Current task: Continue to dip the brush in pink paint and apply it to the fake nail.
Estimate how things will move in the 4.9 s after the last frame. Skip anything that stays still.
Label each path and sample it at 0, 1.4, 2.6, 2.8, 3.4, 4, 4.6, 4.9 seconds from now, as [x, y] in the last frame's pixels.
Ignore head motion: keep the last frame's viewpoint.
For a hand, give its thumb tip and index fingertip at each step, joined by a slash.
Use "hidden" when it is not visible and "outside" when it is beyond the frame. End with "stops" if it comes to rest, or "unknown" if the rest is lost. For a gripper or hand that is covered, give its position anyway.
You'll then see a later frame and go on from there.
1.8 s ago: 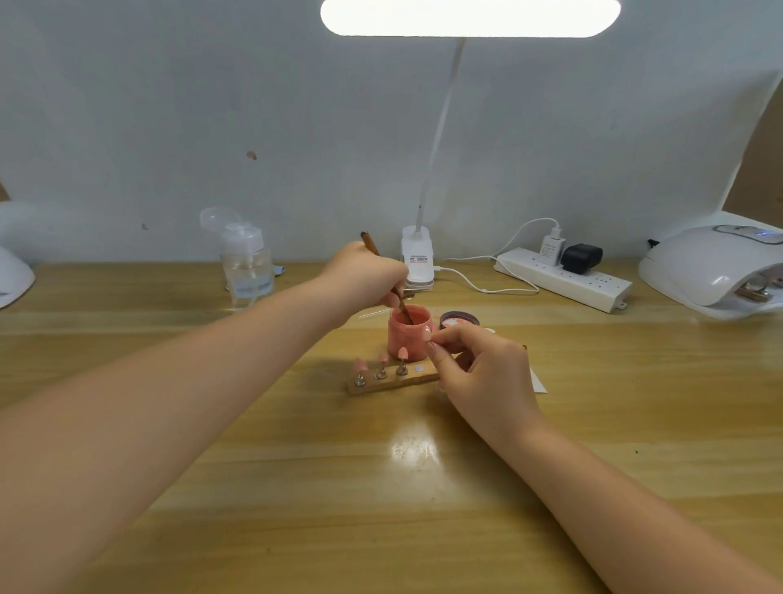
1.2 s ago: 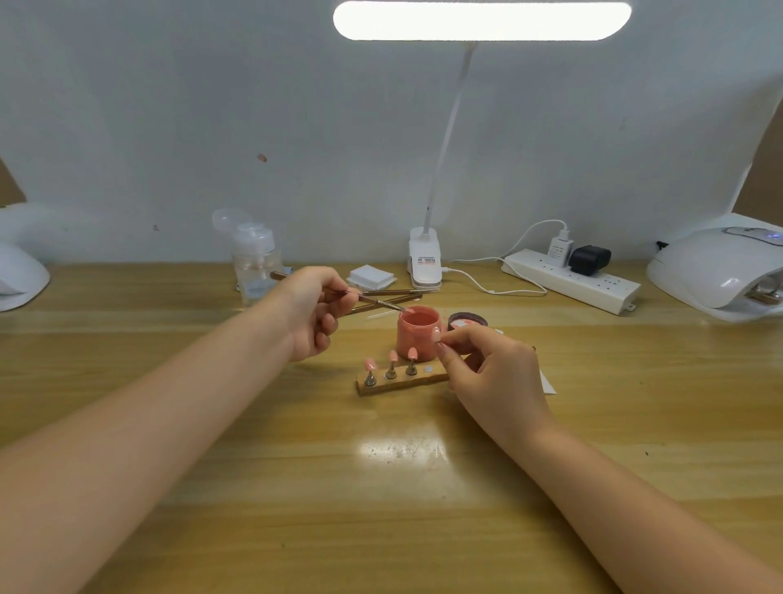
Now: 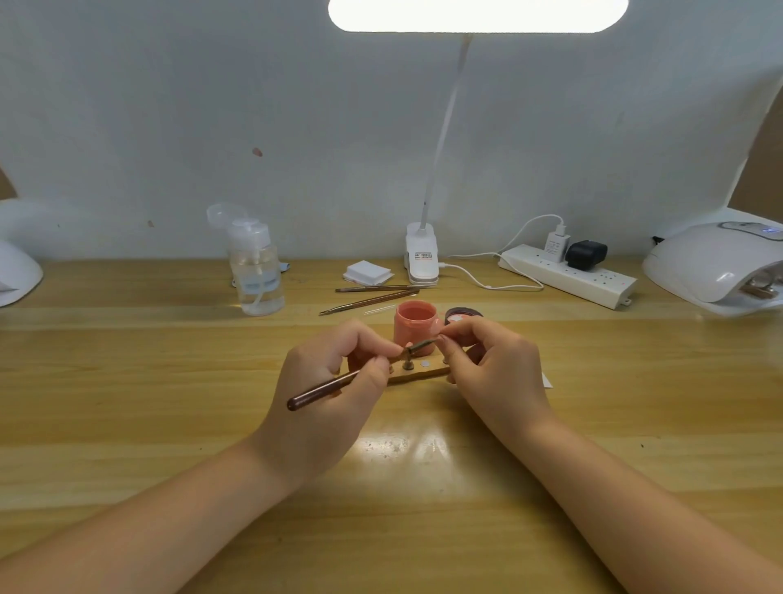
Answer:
brown nail art brush: [363, 372] [364, 358] [394, 264] [403, 281] [334, 281] [364, 338] [368, 368] [367, 356]
left hand: [384, 355]/[405, 354] [389, 344]/[405, 341] [401, 260]/[404, 272] [413, 283]/[410, 286] [335, 284]/[352, 289] [384, 319]/[402, 320] [389, 349]/[405, 350] [390, 343]/[405, 340]

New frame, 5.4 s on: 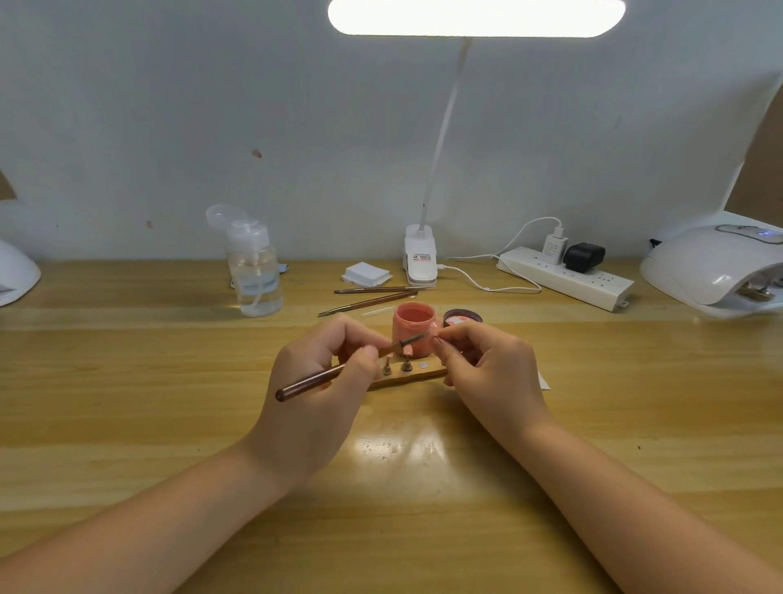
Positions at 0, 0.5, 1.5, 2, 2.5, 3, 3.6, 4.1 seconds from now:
brown nail art brush: [354, 365] [362, 371] [358, 372] [345, 350] [355, 348] [361, 375] [355, 371] [356, 299]
left hand: [381, 344]/[395, 347] [384, 357]/[403, 354] [380, 354]/[401, 355] [355, 333]/[382, 339] [372, 337]/[393, 331] [393, 356]/[406, 354] [384, 350]/[398, 355] [373, 286]/[388, 295]

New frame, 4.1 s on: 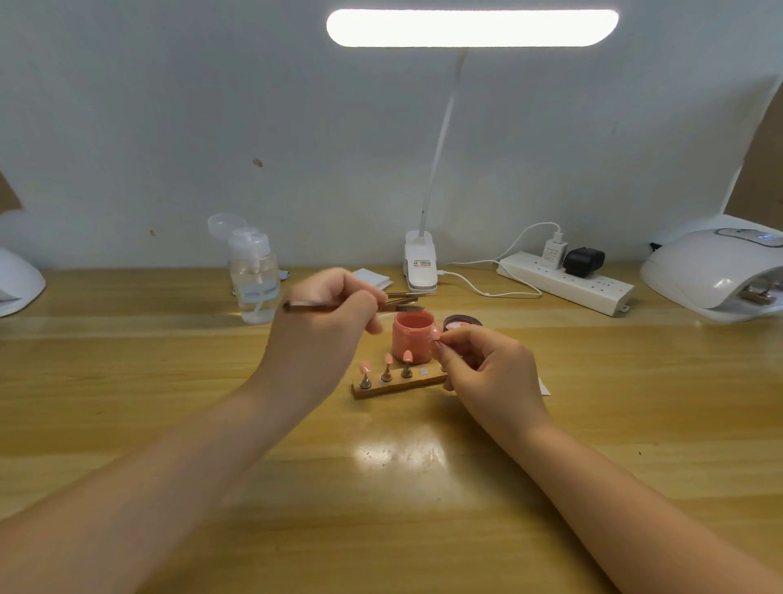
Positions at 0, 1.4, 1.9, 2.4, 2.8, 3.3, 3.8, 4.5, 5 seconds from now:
brown nail art brush: [355, 307] [342, 314] [360, 385] [366, 370] [358, 380] [362, 364] [360, 385] [352, 375] [333, 358]
fake nail on small metal stand: [434, 339] [433, 340] [436, 338] [436, 339] [435, 339] [435, 340] [437, 338] [437, 338] [425, 353]
left hand: [372, 294]/[386, 303] [351, 298]/[368, 300] [383, 364]/[401, 364] [393, 355]/[407, 349] [386, 359]/[400, 361] [383, 351]/[399, 344] [392, 368]/[406, 366] [377, 357]/[393, 354] [349, 340]/[367, 334]
right hand: [435, 347]/[432, 342] [434, 347]/[432, 343] [436, 348]/[434, 341] [435, 349]/[432, 340] [435, 349]/[432, 340] [435, 348]/[432, 339] [439, 345]/[435, 336] [435, 348]/[433, 338] [427, 354]/[426, 360]

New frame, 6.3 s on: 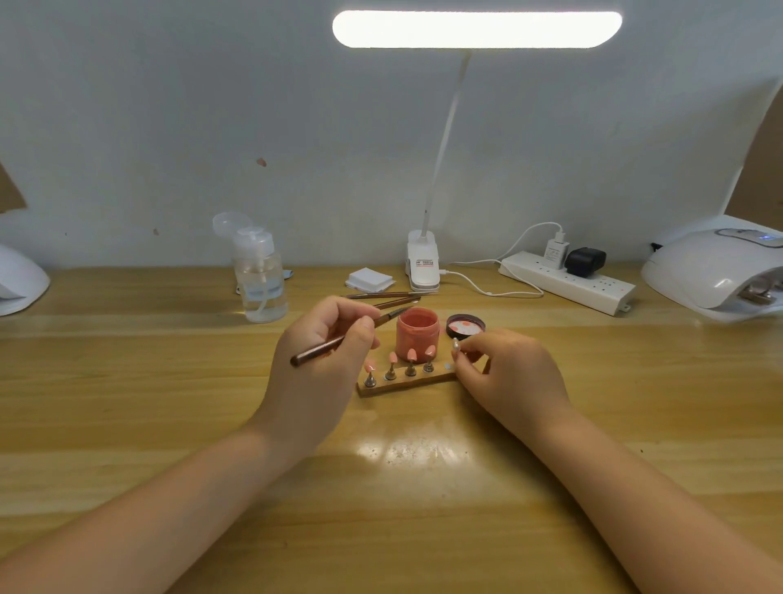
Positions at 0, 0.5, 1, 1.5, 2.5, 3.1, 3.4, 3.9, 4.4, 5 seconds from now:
brown nail art brush: [350, 336] [406, 280] [392, 286] [337, 293] [375, 374] [378, 379] [381, 376] [380, 368] [372, 283] [359, 275]
fake nail on small metal stand: [456, 347] [453, 336] [452, 337] [452, 340] [447, 328] stops
left hand: [367, 318]/[383, 320] [416, 277]/[414, 292] [405, 294]/[403, 296] [340, 294]/[354, 296] [399, 355]/[416, 346] [405, 361]/[419, 354] [405, 360]/[419, 351] [402, 351]/[419, 344] [384, 273]/[392, 292] [362, 274]/[381, 283]
right hand: [456, 349]/[452, 346] [454, 344]/[450, 339] [453, 343]/[448, 338] [452, 346]/[448, 341] [447, 340]/[448, 327] stops

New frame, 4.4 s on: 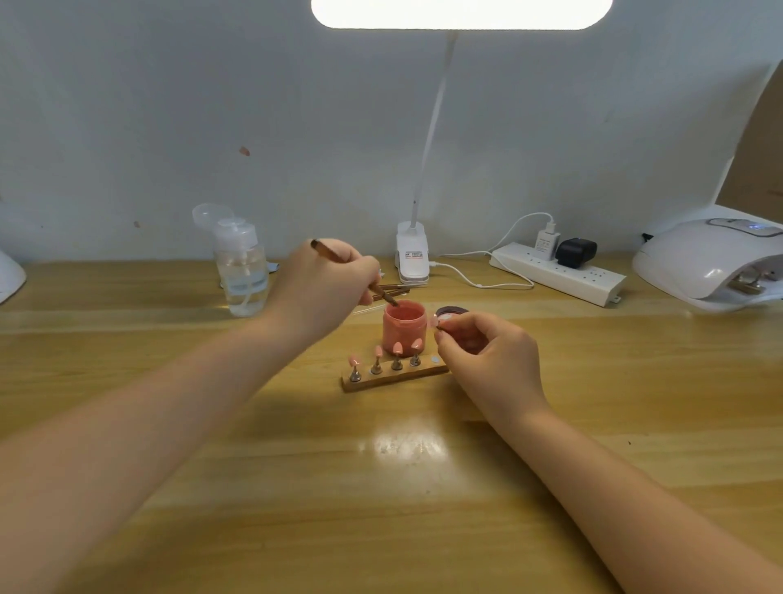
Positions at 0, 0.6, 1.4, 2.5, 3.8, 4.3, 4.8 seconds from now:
brown nail art brush: [356, 274] [343, 267] [362, 351] [359, 359] [322, 279] [349, 342] [365, 358]
left hand: [368, 264]/[377, 284] [347, 266]/[366, 274] [383, 341]/[397, 327] [383, 341]/[402, 333] [327, 276]/[345, 285] [373, 334]/[389, 319] [394, 346]/[405, 332]

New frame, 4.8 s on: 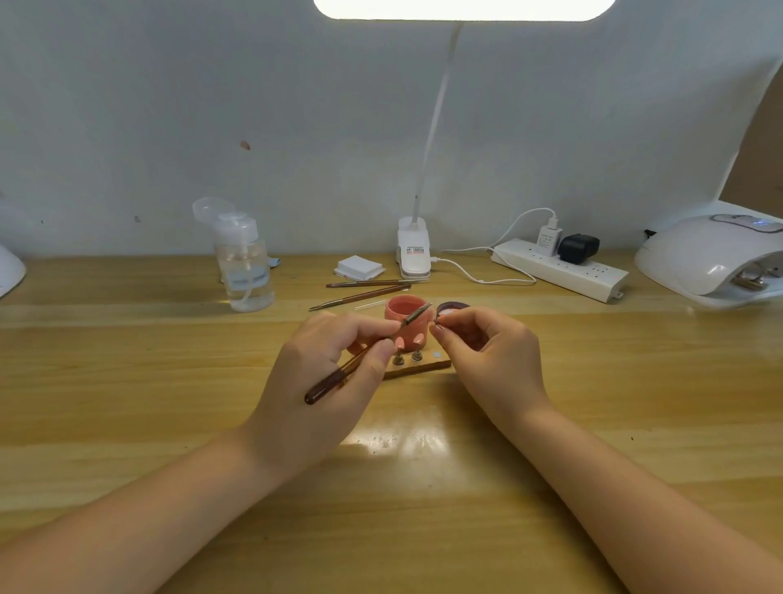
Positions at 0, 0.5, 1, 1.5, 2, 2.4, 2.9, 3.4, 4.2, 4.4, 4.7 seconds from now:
brown nail art brush: [367, 353] [362, 369] [368, 354] [355, 358] [346, 273] [389, 272] [316, 279] [362, 338] [366, 343] [356, 353] [353, 343]
left hand: [396, 341]/[408, 326] [386, 349]/[402, 344] [393, 341]/[410, 325] [380, 341]/[398, 333] [361, 263]/[372, 280] [398, 275]/[404, 289] [317, 281]/[334, 284] [385, 326]/[401, 319] [389, 330]/[405, 321] [386, 333]/[399, 329] [383, 321]/[395, 325]

